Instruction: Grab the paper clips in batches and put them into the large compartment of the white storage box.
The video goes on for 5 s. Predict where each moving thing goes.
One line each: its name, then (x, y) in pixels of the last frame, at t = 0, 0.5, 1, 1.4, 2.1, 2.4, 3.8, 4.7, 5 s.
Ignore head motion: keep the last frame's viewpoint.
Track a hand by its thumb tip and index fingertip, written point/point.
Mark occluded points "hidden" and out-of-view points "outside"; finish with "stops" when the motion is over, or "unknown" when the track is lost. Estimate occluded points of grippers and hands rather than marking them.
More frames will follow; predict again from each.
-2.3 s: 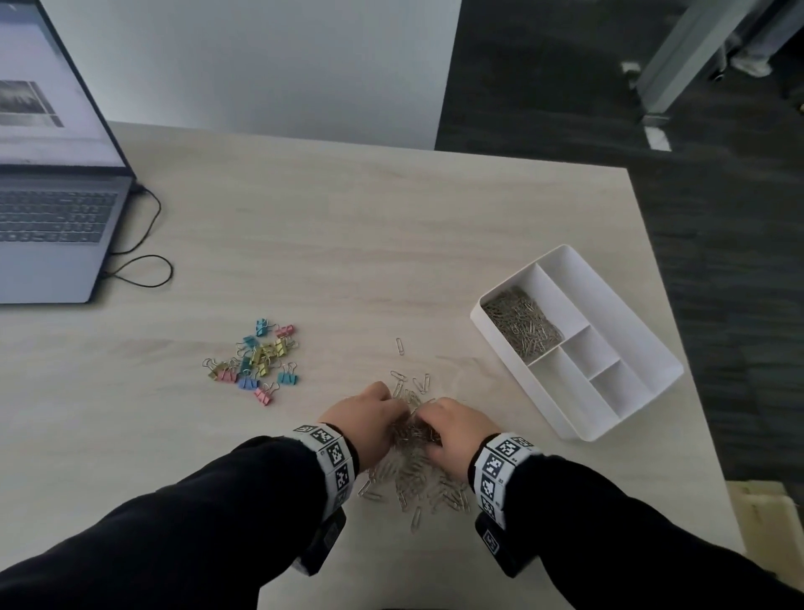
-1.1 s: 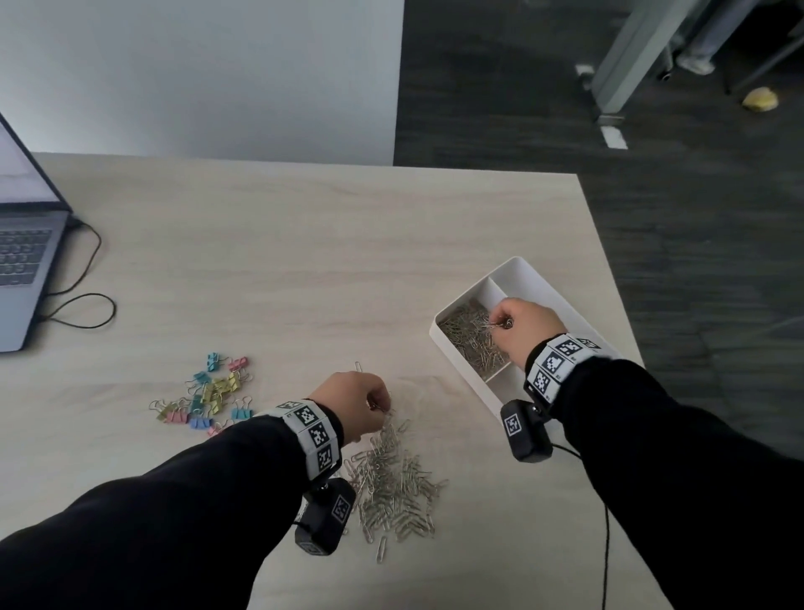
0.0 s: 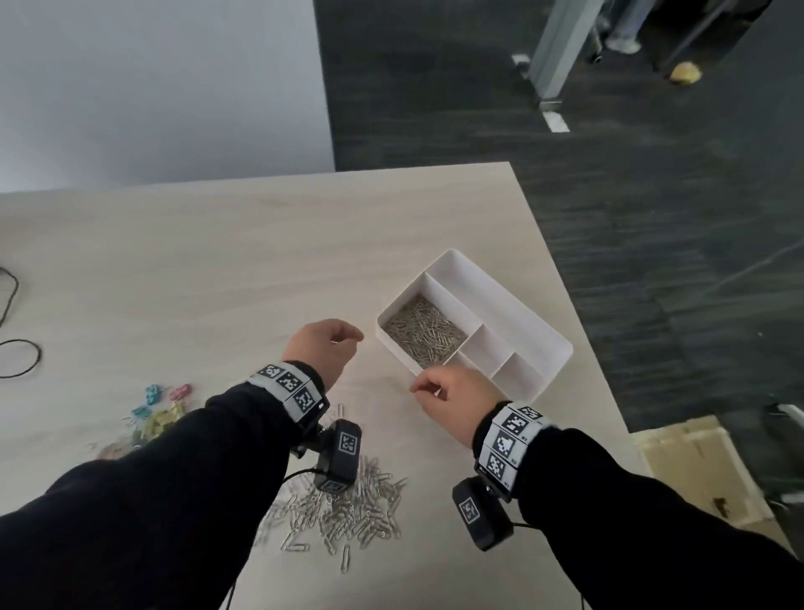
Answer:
bunch of silver paper clips: hidden hidden hidden hidden hidden hidden hidden (350, 473) (374, 452)
left hand: (350, 340)/(363, 337) (238, 440)/(267, 400) (234, 458)/(264, 424) (260, 481)/(280, 433) (251, 559)/(250, 500) (257, 522)/(269, 500) (282, 536)/(266, 447) (316, 480)/(332, 463) (316, 473)/(324, 466)
right hand: (418, 392)/(410, 392) (349, 398)/(337, 378) (338, 444)/(294, 432) (347, 447)/(327, 415) (349, 525)/(336, 466) (395, 541)/(397, 479) (355, 532)/(376, 453) (357, 483)/(348, 473) (370, 462)/(360, 460)

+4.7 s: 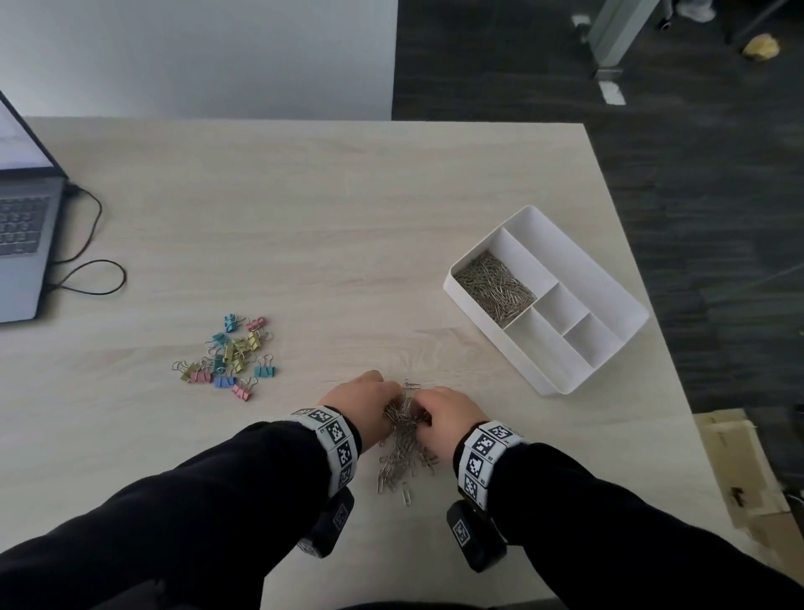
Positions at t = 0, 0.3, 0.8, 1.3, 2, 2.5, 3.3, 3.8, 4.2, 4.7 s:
bunch of silver paper clips: (417, 414) (446, 395) (501, 280) hidden hidden hidden hidden hidden hidden hidden
bunch of silver paper clips: (394, 413) (386, 403) (391, 373) (485, 259) hidden hidden hidden hidden hidden hidden
bunch of silver paper clips: hidden hidden hidden hidden hidden hidden (416, 421) (428, 405) (463, 355) (528, 269)
bunch of silver paper clips: hidden hidden hidden hidden hidden hidden (395, 422) (391, 408) (386, 394) (409, 369)
left hand: (386, 416)/(399, 403) (387, 410)/(393, 405) (392, 378)/(400, 377) (489, 272)/(489, 268) (347, 372)/(356, 351) (367, 451)/(373, 405) (396, 425)/(399, 409) (393, 411)/(397, 406) (387, 401)/(392, 398) (409, 376)/(412, 376)
right hand: (425, 424)/(414, 414) (442, 404)/(432, 402) (494, 283)/(488, 275) (527, 327)/(522, 325) (460, 409)/(451, 384) (401, 454)/(401, 396) (414, 429)/(412, 415) (426, 411)/(418, 406) (458, 363)/(451, 360) (518, 275)/(517, 269)

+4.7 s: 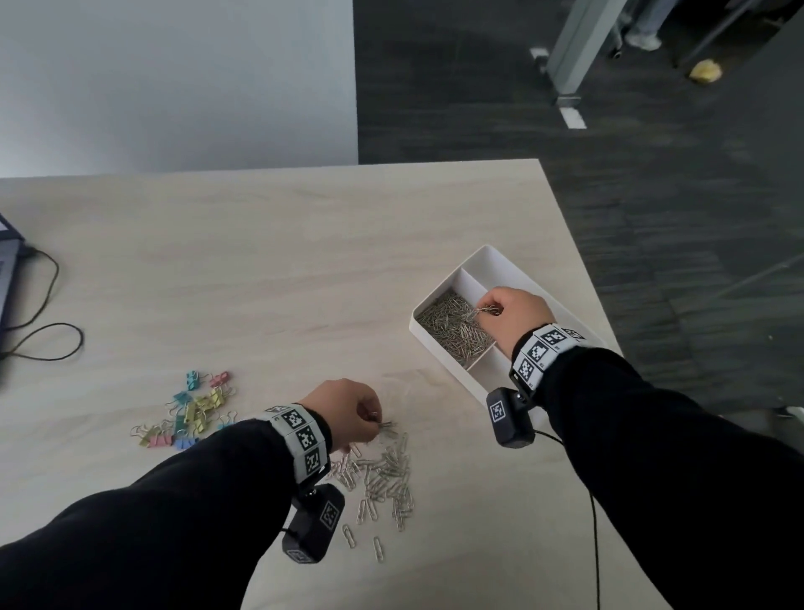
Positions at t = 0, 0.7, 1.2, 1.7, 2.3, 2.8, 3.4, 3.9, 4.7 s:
bunch of silver paper clips: (374, 419) (467, 324) hidden hidden hidden hidden hidden hidden hidden
bunch of silver paper clips: hidden hidden hidden hidden hidden hidden hidden (383, 474) (411, 428)
bunch of silver paper clips: hidden hidden hidden hidden hidden hidden hidden (363, 476) (375, 430)
left hand: (374, 426)/(377, 427) (466, 328)/(468, 317) (318, 416)/(338, 387) (306, 487)/(347, 457) (318, 506)/(315, 440) (353, 536)/(348, 456) (356, 522)/(349, 454) (367, 485)/(370, 461) (378, 433)/(385, 428)
right hand: (478, 316)/(477, 310) (491, 391)/(485, 390) (436, 455)/(430, 427) (382, 500)/(372, 449) (372, 490)/(349, 450) (389, 534)/(389, 450) (386, 510)/(389, 449) (382, 480)/(377, 465) (405, 437)/(400, 433)

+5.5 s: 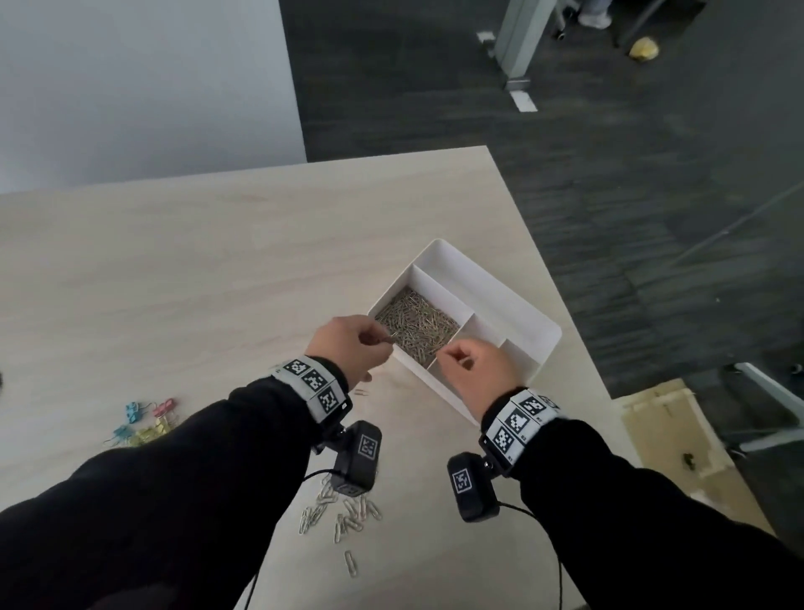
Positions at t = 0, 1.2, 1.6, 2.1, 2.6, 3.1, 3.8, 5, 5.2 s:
bunch of silver paper clips: hidden (350, 493) (350, 493) (350, 493) (348, 493) (349, 491) (355, 470) hidden hidden
left hand: (389, 346)/(392, 342) (321, 500)/(338, 461) (318, 545)/(313, 475) (308, 536)/(310, 483) (319, 523)/(317, 491) (339, 520)/(337, 474) (336, 473)/(338, 468) (358, 421)/(364, 417) (396, 355)/(403, 351)
right hand: (441, 355)/(440, 363) (373, 498)/(357, 463) (342, 559)/(355, 485) (348, 507)/(370, 467) (346, 528)/(346, 470) (343, 519)/(341, 479) (353, 474)/(355, 468) (449, 357)/(442, 349) (458, 386)/(453, 381)

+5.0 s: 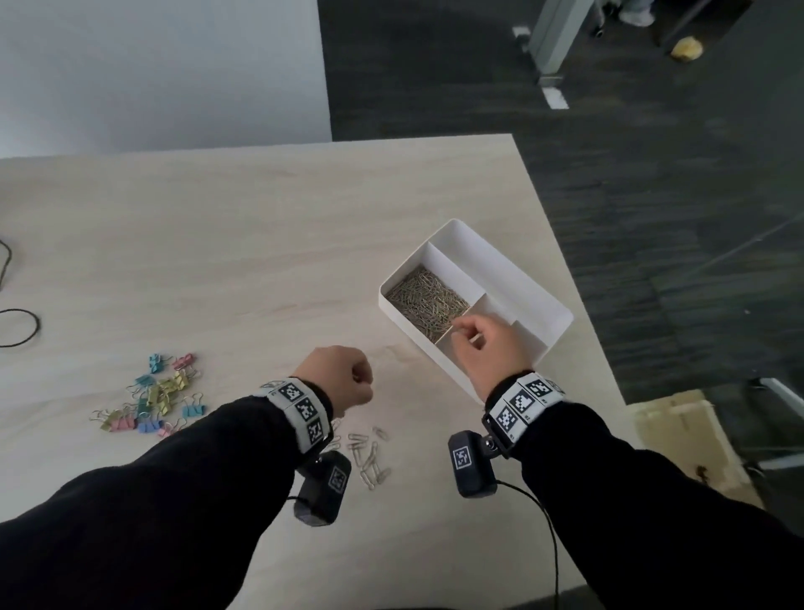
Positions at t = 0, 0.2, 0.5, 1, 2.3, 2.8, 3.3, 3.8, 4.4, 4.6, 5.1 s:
white storage box: (476, 308) (476, 308) (476, 308) (476, 308) (476, 308) (476, 308) (476, 308) (476, 308) (476, 308) (474, 303) (427, 317)
few silver paper clips: hidden hidden hidden hidden (330, 448) (331, 451) (329, 459) (328, 463) (316, 449) (308, 444) (327, 411)
left hand: (364, 387)/(370, 384) (404, 325)/(411, 321) (410, 287)/(416, 283) (318, 425)/(305, 422) (329, 458)/(342, 428) (331, 448)/(333, 445) (322, 454)/(325, 453) (325, 467)/(320, 465) (312, 448)/(313, 449) (303, 443)/(306, 443) (322, 415)/(323, 416)
right hand: (457, 332)/(450, 325) (463, 360)/(458, 356) (455, 388)/(447, 386) (381, 466)/(388, 429) (378, 467)/(366, 435) (367, 477)/(373, 437) (378, 456)/(374, 449) (385, 460)/(387, 460) (406, 313)/(411, 308) (414, 335)/(414, 326) (392, 367)/(376, 359)

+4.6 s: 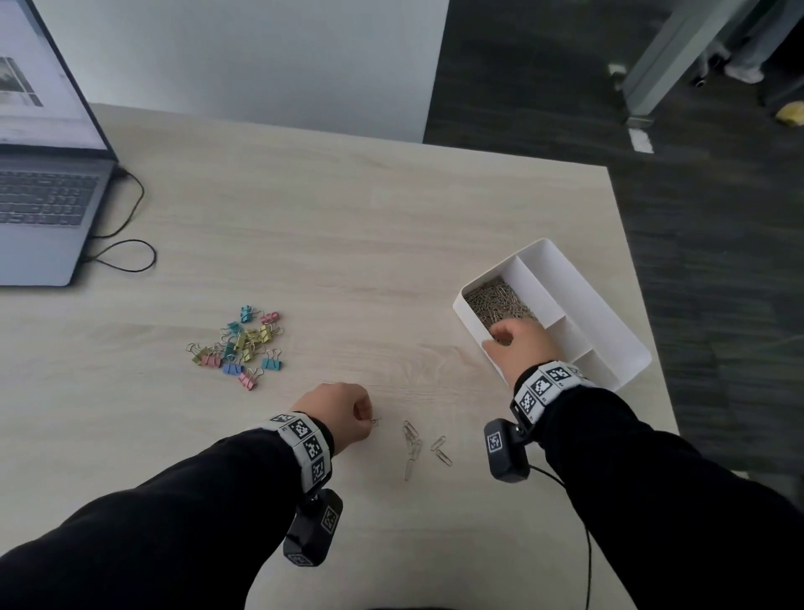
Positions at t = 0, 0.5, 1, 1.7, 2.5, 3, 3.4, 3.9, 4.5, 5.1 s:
white storage box: (551, 325) (503, 327) (476, 338) stops
few silver paper clips: (372, 420) (400, 392) (407, 351) hidden hidden hidden hidden hidden hidden hidden
left hand: (368, 418)/(370, 419) (395, 395)/(396, 396) (414, 353)/(413, 352) (424, 482)/(421, 429) (405, 447)/(405, 437) (405, 455)/(400, 446) (395, 448)/(394, 442) (413, 365)/(408, 360) (410, 469)/(411, 457) (415, 426)/(412, 424)
right hand: (488, 341)/(488, 333) (463, 367)/(447, 356) (447, 405)/(432, 387) (441, 462)/(440, 456) (423, 456)/(421, 449) (431, 470)/(433, 464) (432, 462)/(438, 458) (443, 385)/(449, 381) (438, 479)/(434, 477) (439, 480)/(444, 478)

